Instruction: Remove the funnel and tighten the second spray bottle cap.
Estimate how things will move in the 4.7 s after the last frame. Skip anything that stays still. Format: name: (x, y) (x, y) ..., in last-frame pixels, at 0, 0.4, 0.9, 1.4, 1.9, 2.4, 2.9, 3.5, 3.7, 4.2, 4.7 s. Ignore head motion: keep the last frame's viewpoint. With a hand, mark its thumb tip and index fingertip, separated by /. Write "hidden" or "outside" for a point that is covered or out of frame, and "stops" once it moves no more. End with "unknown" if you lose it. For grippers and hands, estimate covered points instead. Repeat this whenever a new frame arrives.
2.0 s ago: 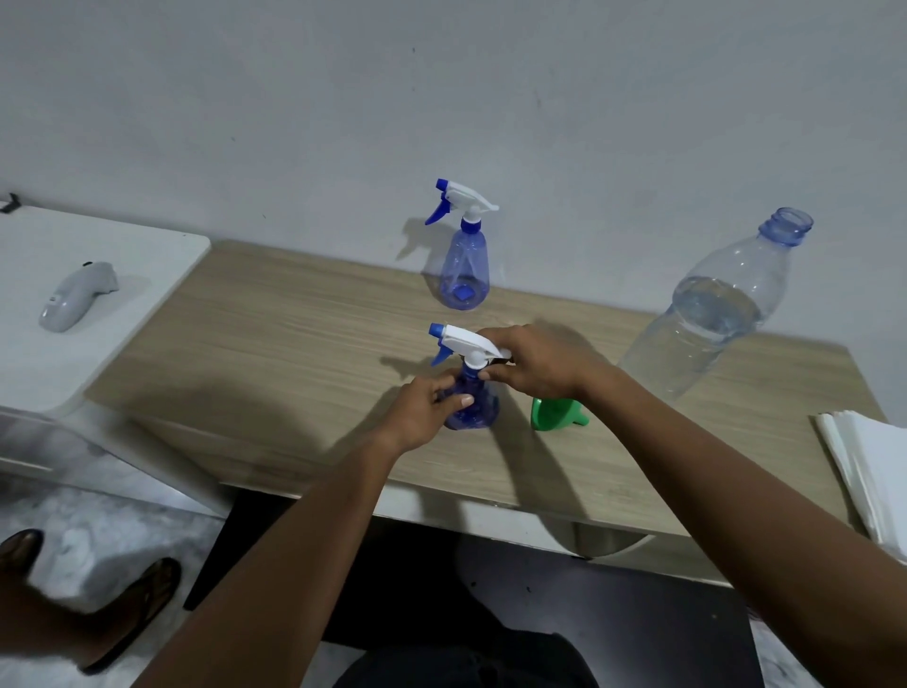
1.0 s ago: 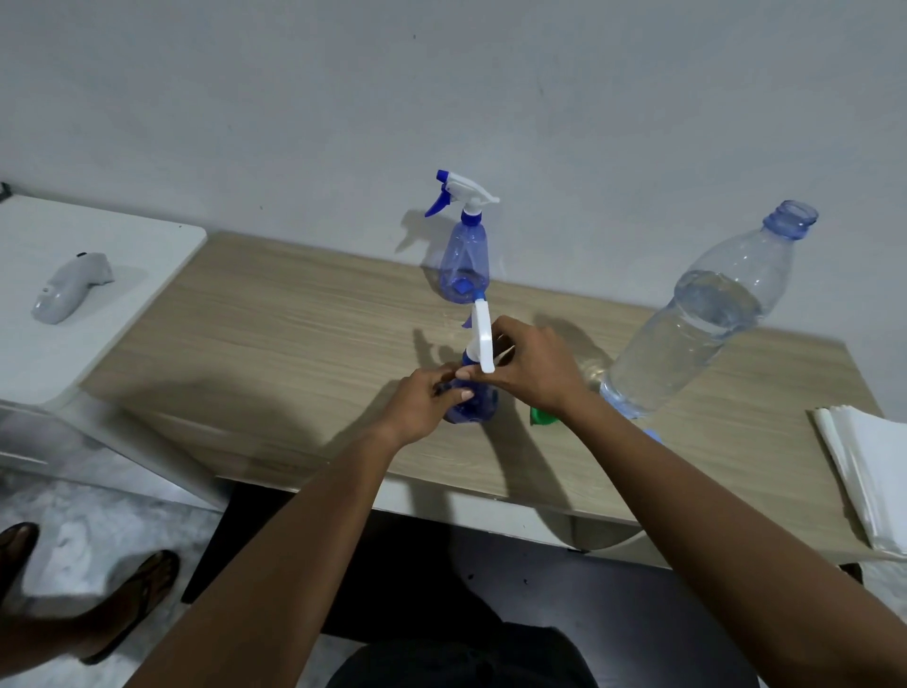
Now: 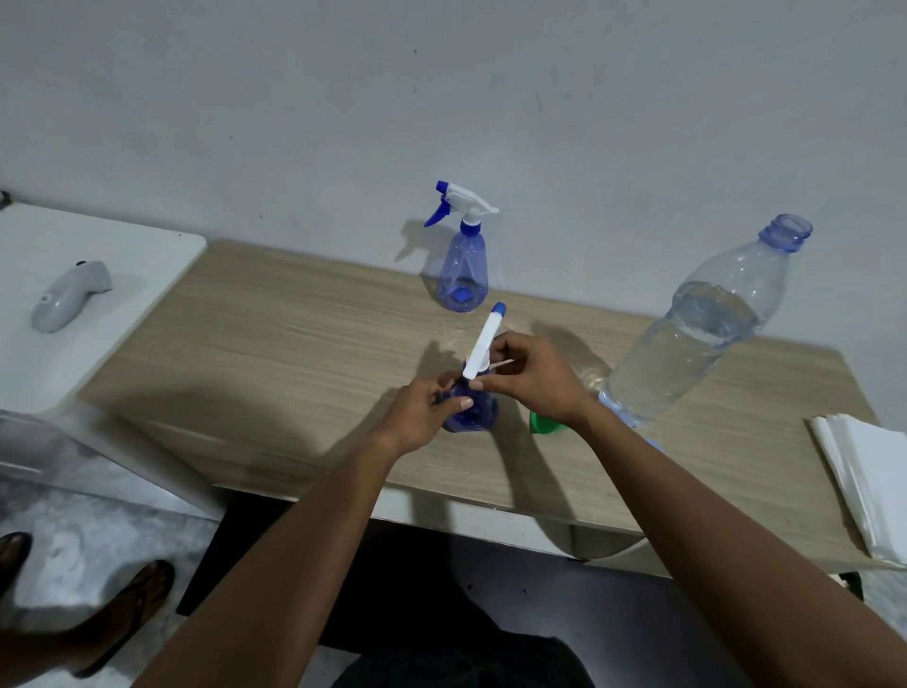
small round blue spray bottle: (472, 389) (472, 389) (471, 390) (472, 388) (470, 388) (470, 391) (462, 415) (456, 446) (453, 453) (454, 448) (459, 434)
left hand: (468, 400)/(474, 379) (468, 400)/(472, 379) (467, 401)/(471, 383) (466, 400)/(472, 379) (467, 401)/(471, 381) (469, 400)/(474, 382) (464, 431)/(469, 411) (464, 444)/(460, 452) (460, 448)/(454, 454) (459, 442)/(455, 447) (467, 432)/(461, 437)
right hand: (475, 389)/(482, 366) (476, 378)/(471, 365) (478, 386)/(480, 366) (473, 380)/(481, 370) (485, 377)/(475, 360) (477, 380)/(468, 365) (468, 392)/(459, 381) (447, 392)/(452, 393) (446, 395)/(449, 404) (444, 392)/(449, 400) (450, 383)/(473, 378)

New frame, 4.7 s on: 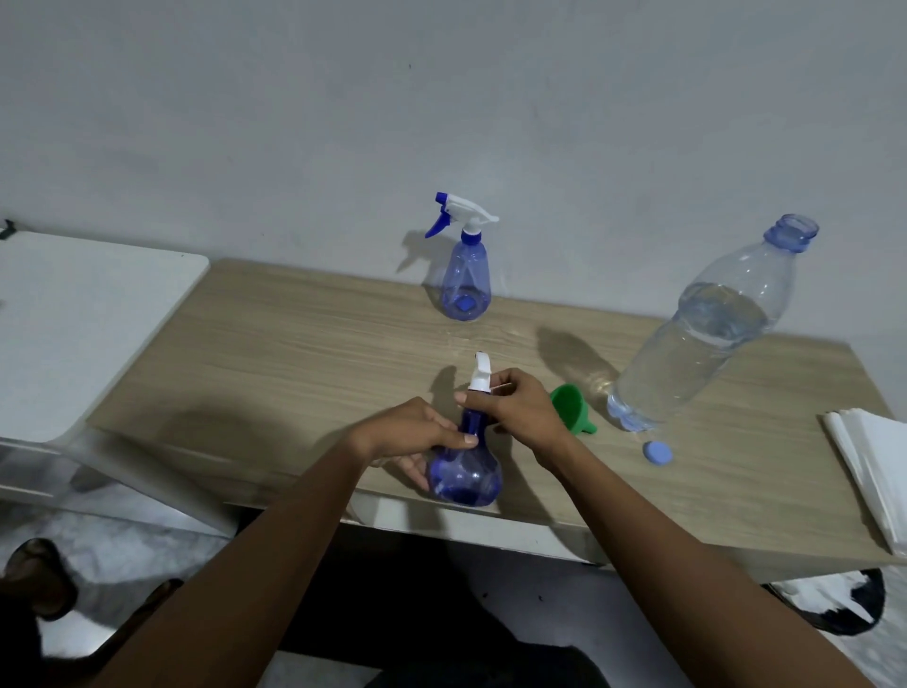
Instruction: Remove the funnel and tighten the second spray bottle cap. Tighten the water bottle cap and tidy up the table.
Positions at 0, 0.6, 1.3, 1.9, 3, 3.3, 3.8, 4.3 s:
small round blue spray bottle: (469, 447) (523, 306) (529, 284) (553, 283) stops
large clear water bottle: (710, 325) (710, 325) (710, 325) (710, 325) (728, 336) (755, 349) (739, 347) (734, 344)
light blue bottle cap: (658, 452) (658, 452) (658, 452) (658, 452) (771, 365) (875, 227) (798, 227) (796, 229)
left hand: (477, 444)/(470, 449) (505, 340)/(517, 318) (511, 314)/(511, 301) (559, 370)/(550, 341) (774, 358)/(705, 284) (842, 298)/(752, 230) (782, 294)/(754, 241) (778, 294)/(743, 242)
right hand: (458, 395)/(480, 389) (528, 304)/(531, 279) (539, 306)/(538, 273) (597, 377)/(597, 353) (768, 370)/(764, 355) (881, 233)/(854, 213) (811, 229)/(777, 215) (806, 235)/(775, 217)

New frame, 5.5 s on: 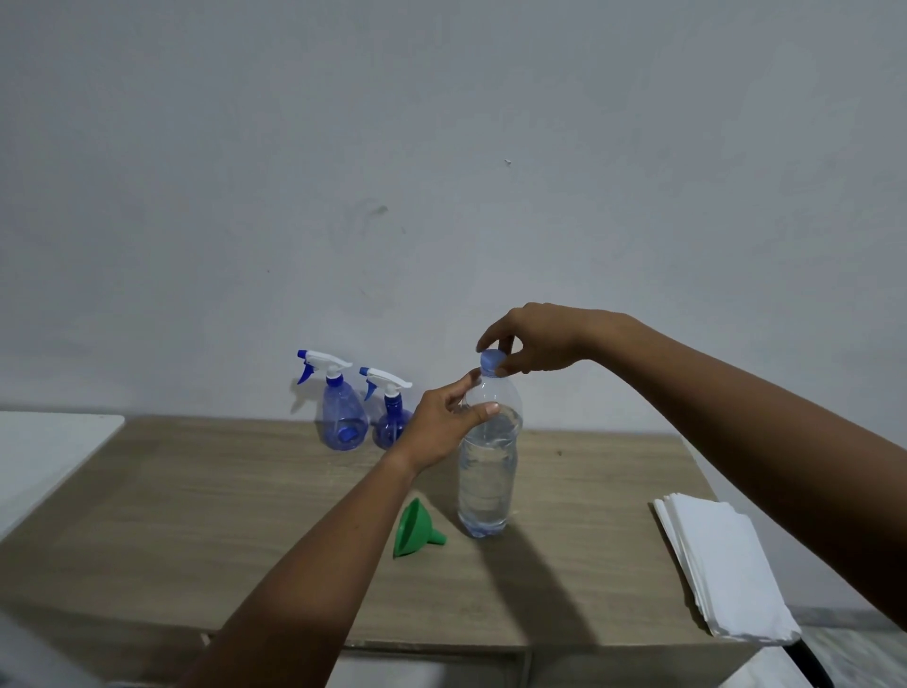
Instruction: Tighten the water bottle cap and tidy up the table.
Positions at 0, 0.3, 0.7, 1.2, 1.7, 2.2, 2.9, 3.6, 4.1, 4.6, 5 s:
large clear water bottle: (489, 447) (488, 448) (488, 447) (487, 448) (487, 447) (489, 445) (487, 447) (489, 434) (496, 418) (499, 368) (496, 363)
light blue bottle cap: (493, 362) (493, 363) (493, 362) (493, 363) (494, 363) (494, 363) (492, 364) (494, 362) (505, 344) (506, 306) (500, 301)
green plastic funnel: (415, 529) (415, 529) (415, 529) (415, 529) (415, 529) (415, 529) (415, 529) (423, 530) (423, 457) (444, 436) (448, 436)
left hand: (497, 404)/(482, 366) (497, 404)/(482, 366) (498, 405)/(483, 366) (497, 406)/(481, 367) (497, 406)/(482, 367) (497, 405)/(483, 367) (482, 431)/(466, 399) (410, 548)/(429, 495) (434, 461)/(415, 446) (456, 440)/(435, 432) (460, 445)/(438, 437)
right hand: (493, 367)/(482, 357) (494, 366)/(490, 362) (496, 367)/(485, 362) (502, 373)/(485, 362) (503, 372)/(483, 363) (502, 372)/(482, 360) (481, 393)/(492, 370) (462, 465)/(494, 426) (470, 452)/(501, 420) (474, 396)/(505, 369) (471, 396)/(500, 369)

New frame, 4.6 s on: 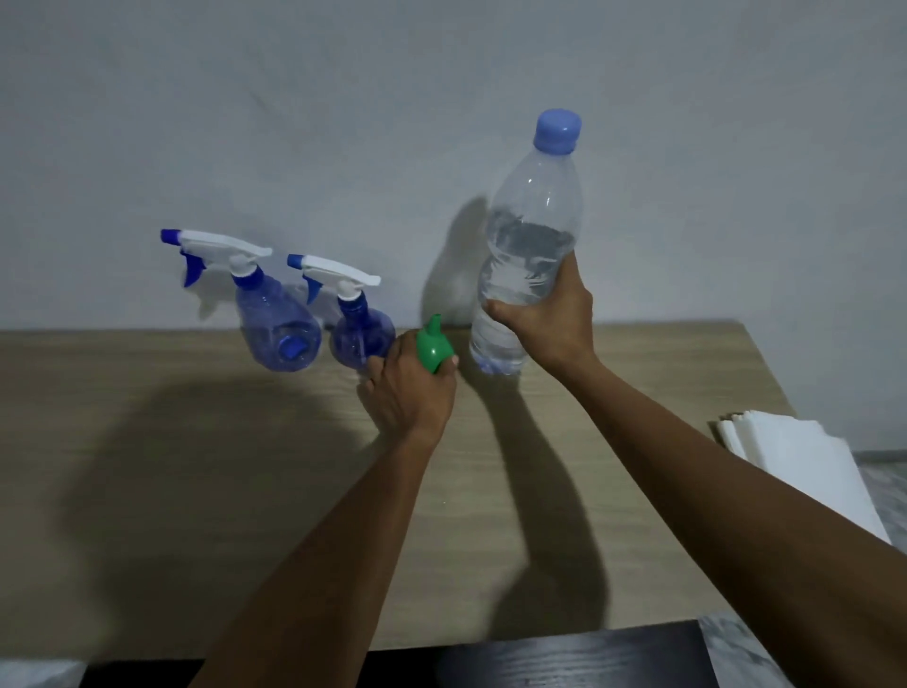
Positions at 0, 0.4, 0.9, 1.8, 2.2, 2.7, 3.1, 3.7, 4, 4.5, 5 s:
white paper tissue: hidden hidden hidden (824, 503) (824, 503) (844, 505) (878, 511) outside (647, 448) (337, 395) (258, 397)
left hand: (454, 358)/(422, 346) (458, 361)/(426, 350) (525, 436)/(503, 401) (813, 556)/(778, 487) (812, 557)/(773, 487) (817, 549)/(772, 485) (818, 549)/(786, 490) (807, 540)/(777, 485) (572, 507)/(554, 462) (260, 523)/(232, 464) (252, 522)/(225, 460)
right hand: (485, 301)/(533, 250) (479, 300)/(525, 250) (623, 398)/(644, 365) (861, 537)/(871, 527) (862, 538)/(863, 526) (903, 528)/(883, 517) outside outside (686, 478)/(661, 451) (361, 440)/(352, 439) (231, 430)/(247, 393)

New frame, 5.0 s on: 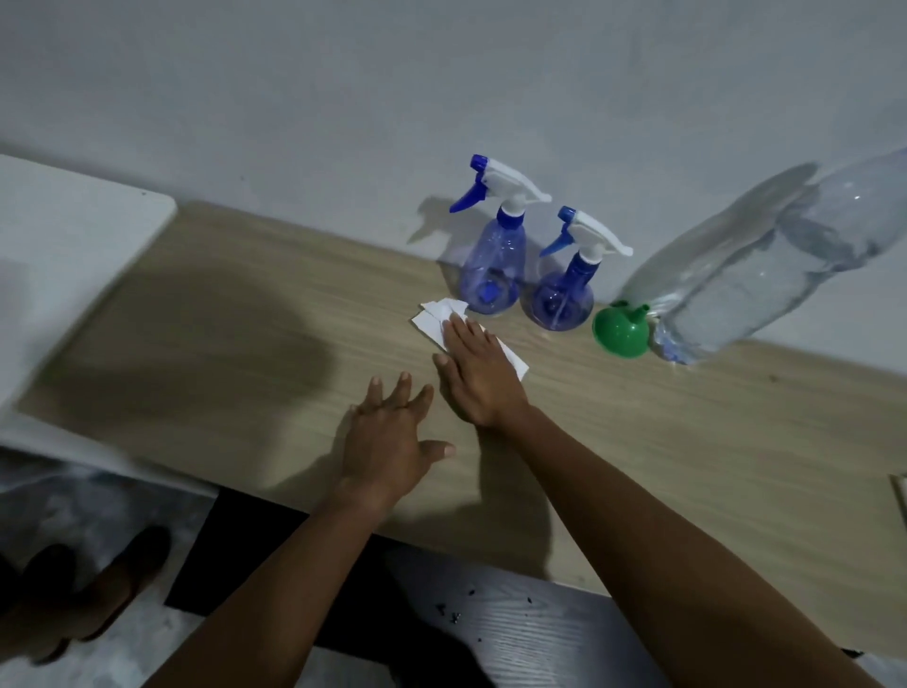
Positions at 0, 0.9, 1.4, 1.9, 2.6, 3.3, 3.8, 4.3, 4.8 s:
white paper tissue: (456, 331) (504, 414) (620, 449) (619, 501) (672, 475) (687, 484) (700, 423) (644, 401) (602, 382)
left hand: (455, 442)/(429, 380) (471, 461)/(447, 399) (588, 564)/(559, 459) (585, 565)/(557, 459) (617, 561)/(566, 456) (627, 551)/(600, 428) (619, 511)/(596, 404) (606, 507)/(580, 398) (607, 504)/(568, 390)
right hand: (443, 354)/(448, 324) (513, 450)/(500, 422) (629, 497)/(616, 470) (655, 555)/(622, 521) (716, 478)/(704, 474) (709, 515)/(685, 470) (724, 427)/(703, 413) (657, 419)/(650, 386) (612, 398)/(607, 358)

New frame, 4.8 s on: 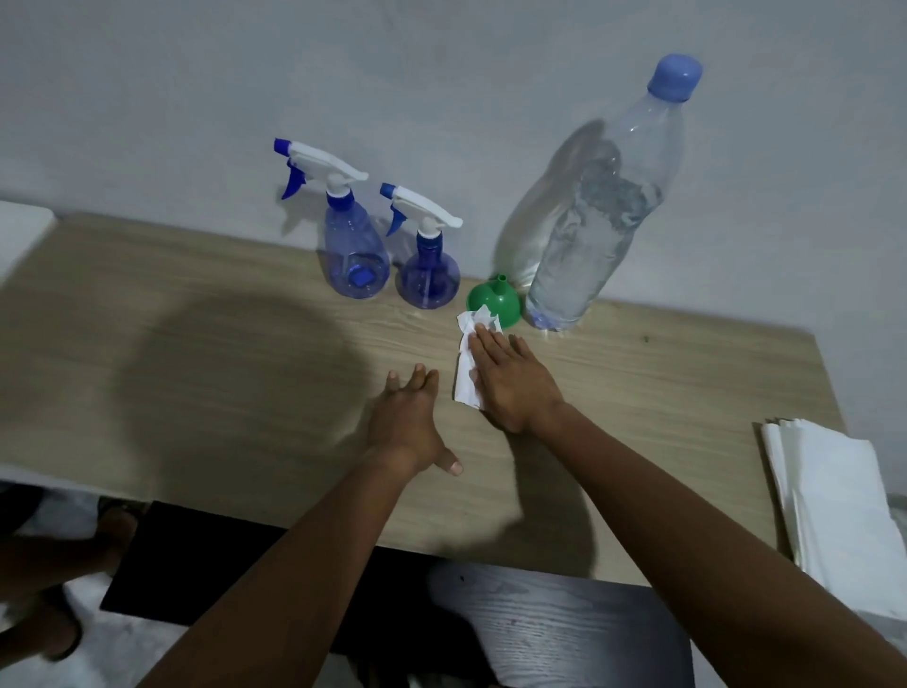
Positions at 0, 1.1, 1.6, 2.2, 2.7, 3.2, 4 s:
white paper tissue: (473, 355) (316, 348) (339, 462) (406, 476) (585, 491) outside outside
left hand: (460, 470)/(431, 365) (306, 490)/(275, 386) (267, 538)/(268, 406) (317, 545)/(318, 438) (481, 514)/(467, 459) outside/(824, 434) (905, 523)/(824, 429)
right hand: (475, 369)/(474, 331) (318, 387)/(314, 335) (361, 515)/(336, 448) (412, 515)/(405, 459) (591, 491)/(582, 485) outside outside

